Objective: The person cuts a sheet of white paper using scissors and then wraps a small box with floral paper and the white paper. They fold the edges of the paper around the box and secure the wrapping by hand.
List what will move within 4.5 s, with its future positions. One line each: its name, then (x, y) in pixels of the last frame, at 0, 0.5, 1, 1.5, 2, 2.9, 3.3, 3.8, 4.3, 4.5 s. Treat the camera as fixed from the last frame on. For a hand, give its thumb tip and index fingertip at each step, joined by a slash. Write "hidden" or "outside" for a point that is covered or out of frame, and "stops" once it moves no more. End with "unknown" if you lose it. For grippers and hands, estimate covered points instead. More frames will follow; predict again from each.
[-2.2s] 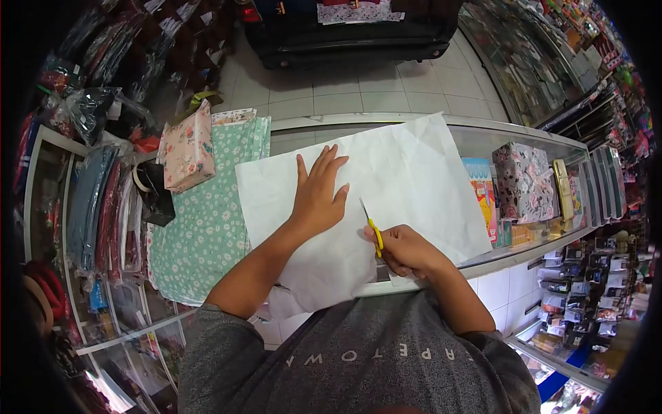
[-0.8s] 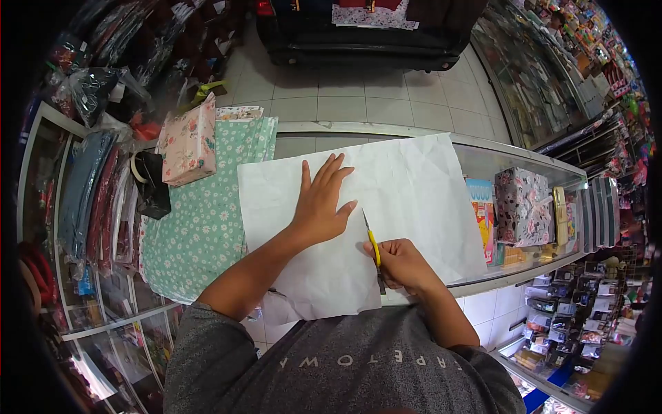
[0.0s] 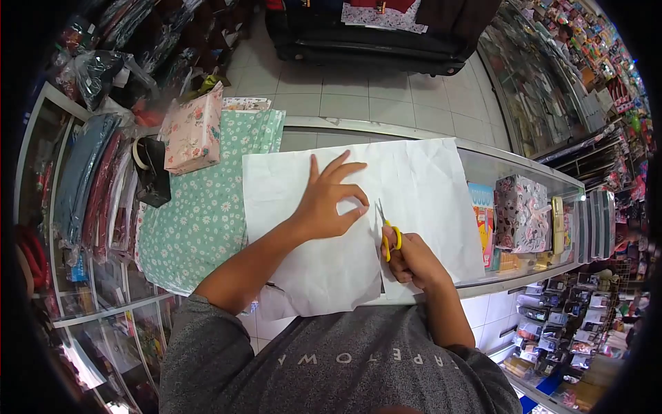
yellow-handled scissors: (388, 228) (384, 232) (376, 225) (374, 223) (375, 225) (374, 218) (374, 214) (374, 219) (381, 213) (376, 211)
pink floral wrapping paper with white back: (310, 233) (307, 220) (310, 229) (309, 229) (310, 229) (307, 221) (307, 218) (307, 224) (304, 220) (302, 215)
left hand: (359, 212)/(362, 202) (359, 230)/(363, 230) (359, 229)/(369, 232) (361, 229)/(367, 233) (359, 229)/(368, 232) (363, 235)/(370, 232) stops
right hand: (386, 224)/(386, 256) (383, 231)/(387, 262) (372, 222)/(380, 257) (369, 222)/(380, 257) (367, 229)/(383, 256) (368, 215)/(379, 249) (370, 214)/(381, 246) (371, 221)/(384, 248) (378, 207)/(384, 239) (375, 204)/(383, 238)

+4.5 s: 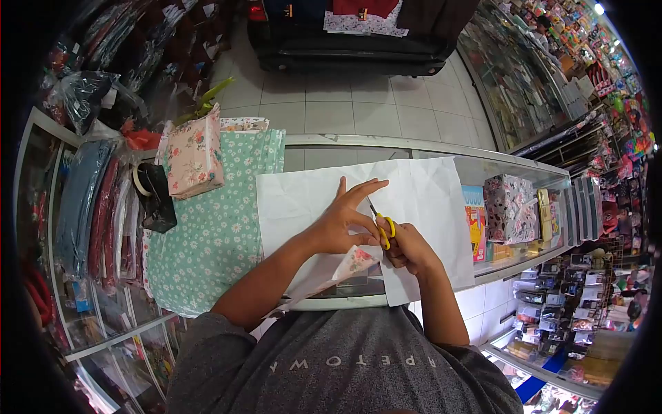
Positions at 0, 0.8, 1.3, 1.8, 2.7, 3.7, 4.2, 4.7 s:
yellow-handled scissors: (381, 220) (376, 214) (376, 216) (378, 205) (375, 207) (373, 201) stops
left hand: (373, 245)/(374, 241) (371, 247)/(373, 241) (374, 246)/(374, 241) (376, 247)/(379, 235) (353, 195)/(336, 165) (357, 198)/(331, 158) (358, 197)/(337, 161) (348, 194)/(366, 201)
right hand: (380, 215)/(388, 244) (374, 211)/(382, 240) (374, 216)/(382, 240) (375, 201)/(386, 230) (370, 208)/(381, 231) (369, 200)/(378, 224) (372, 193)/(381, 220) (375, 192)/(381, 220)

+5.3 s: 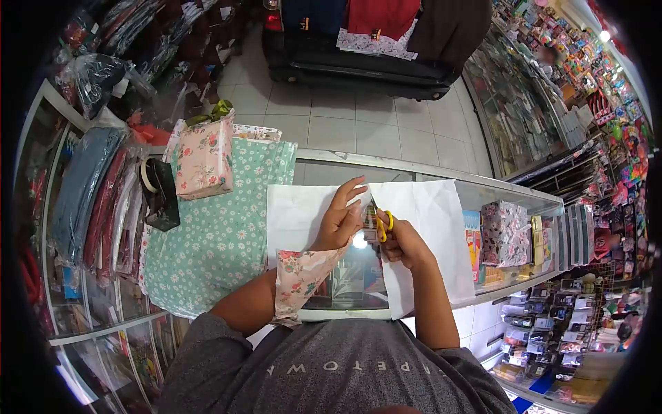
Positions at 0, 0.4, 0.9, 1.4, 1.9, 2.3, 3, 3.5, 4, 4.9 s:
yellow-handled scissors: (381, 216) (377, 210) (374, 209) (377, 205) (372, 205) (392, 200) (414, 211) (447, 224) (450, 218) (442, 224)
pink floral wrapping paper with white back: (308, 234) (308, 234) (307, 234) (308, 234) (307, 234) (311, 237) (321, 237) (332, 250) (318, 240) (337, 269)
pink floral wrapping paper offcut with white back: hidden hidden hidden hidden hidden (428, 241) (428, 241) (417, 248) stops
left hand: (355, 205)/(363, 222) (359, 212)/(361, 234) (357, 209)/(356, 234) (354, 208)/(351, 235) (354, 210)/(356, 232) (361, 210)/(369, 206) (382, 241)/(387, 215) (373, 255)/(375, 243) (359, 256)/(371, 233) (346, 304)/(348, 262)
right hand: (379, 209)/(384, 237) (375, 204)/(382, 232) (370, 210)/(379, 233) (376, 202)/(381, 227) (368, 206)/(375, 227) (382, 204)/(379, 221) (416, 227)/(424, 224) (446, 234)/(454, 233) stops

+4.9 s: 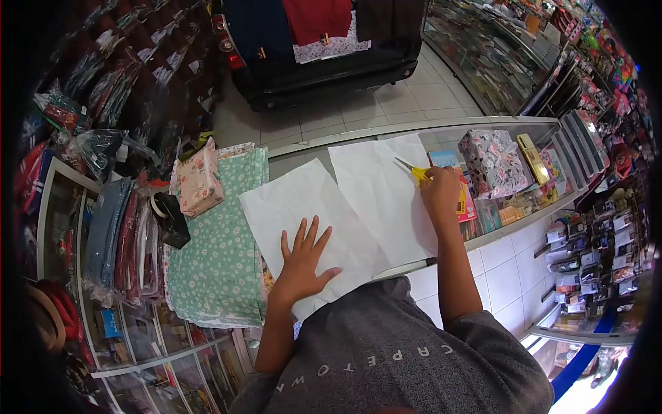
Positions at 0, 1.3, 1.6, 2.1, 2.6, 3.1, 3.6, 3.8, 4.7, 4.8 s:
yellow-handled scissors: (416, 172) (430, 203) (345, 176) (289, 271) (265, 312) (257, 312) (250, 220) (249, 230) (211, 232) (209, 240)
pink floral wrapping paper with white back: (313, 234) (309, 235) (321, 235) (317, 225) (247, 276) stops
pink floral wrapping paper offcut with white back: (389, 197) (383, 192) (330, 116) (211, 236) (216, 249) (222, 254) (226, 276) (229, 277) (236, 267) (233, 267)
left hand: (339, 271)/(329, 229) (338, 268)/(328, 232) (347, 272)/(346, 236) (348, 289)/(340, 259) (226, 296)/(229, 278) (249, 280)/(233, 260) (255, 290)/(231, 265) (260, 284)/(239, 261) (254, 267)/(229, 248) (235, 267)/(218, 254)
right hand: (426, 179)/(428, 174) (439, 215)/(446, 207) (376, 184)/(374, 173) (260, 292)/(257, 287) (273, 303)/(269, 297) (270, 309)/(264, 305) (246, 233)/(249, 230) (246, 244)/(258, 247) (226, 229)/(223, 219) (223, 237)/(219, 229)

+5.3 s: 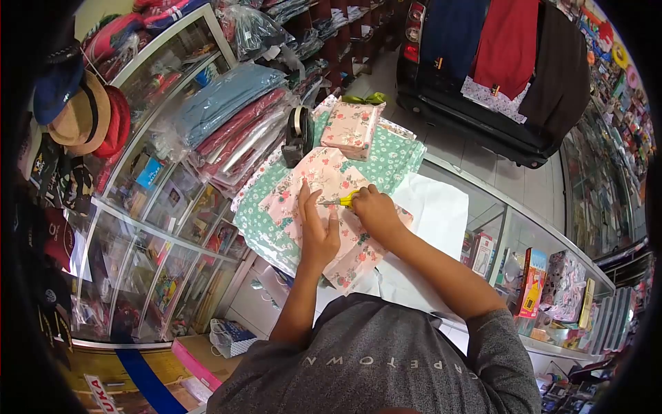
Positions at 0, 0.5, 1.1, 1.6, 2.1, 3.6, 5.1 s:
pink floral wrapping paper with white back: (418, 246) (418, 246) (467, 238) (495, 249) (499, 260) (498, 258) (505, 256)
small colourful toy box: (533, 283) (533, 283) (533, 283) (533, 283) (531, 283) (477, 262) (470, 264)
left hand: (332, 213)/(321, 191) (348, 230)/(343, 204) (406, 272)/(416, 240) (437, 302)/(460, 273) (436, 291)/(443, 277) (428, 267)/(432, 230) (432, 241)/(439, 231)
right hand: (361, 210)/(361, 204) (445, 203)/(460, 206) (479, 244)/(490, 239) (481, 280)/(485, 278) (525, 303)/(539, 298) (458, 275)/(495, 273) (451, 294)/(477, 274)

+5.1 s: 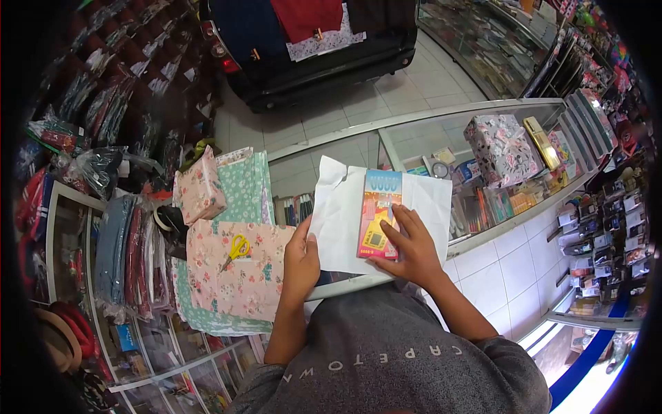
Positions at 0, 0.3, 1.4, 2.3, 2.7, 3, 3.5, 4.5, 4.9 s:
pink floral wrapping paper with white back: (354, 219) (401, 222) (391, 222) (352, 220) (351, 222) (351, 222) (351, 224) (350, 226) (367, 219)
left hand: (313, 234)/(317, 217) (365, 237)/(370, 213) (387, 240)/(368, 205) (337, 228)/(349, 208) (341, 224)/(354, 210) (344, 227)/(353, 218) (348, 228)/(353, 219) (341, 229)/(354, 213) (357, 223)/(365, 207)
right hand: (375, 259)/(385, 224) (390, 247)/(394, 224) (397, 202)/(394, 188) (402, 218)/(397, 205) (398, 219)/(396, 210) (398, 224)/(396, 217) (392, 218)/(389, 205) (389, 225)/(365, 202) (408, 207)/(376, 188)

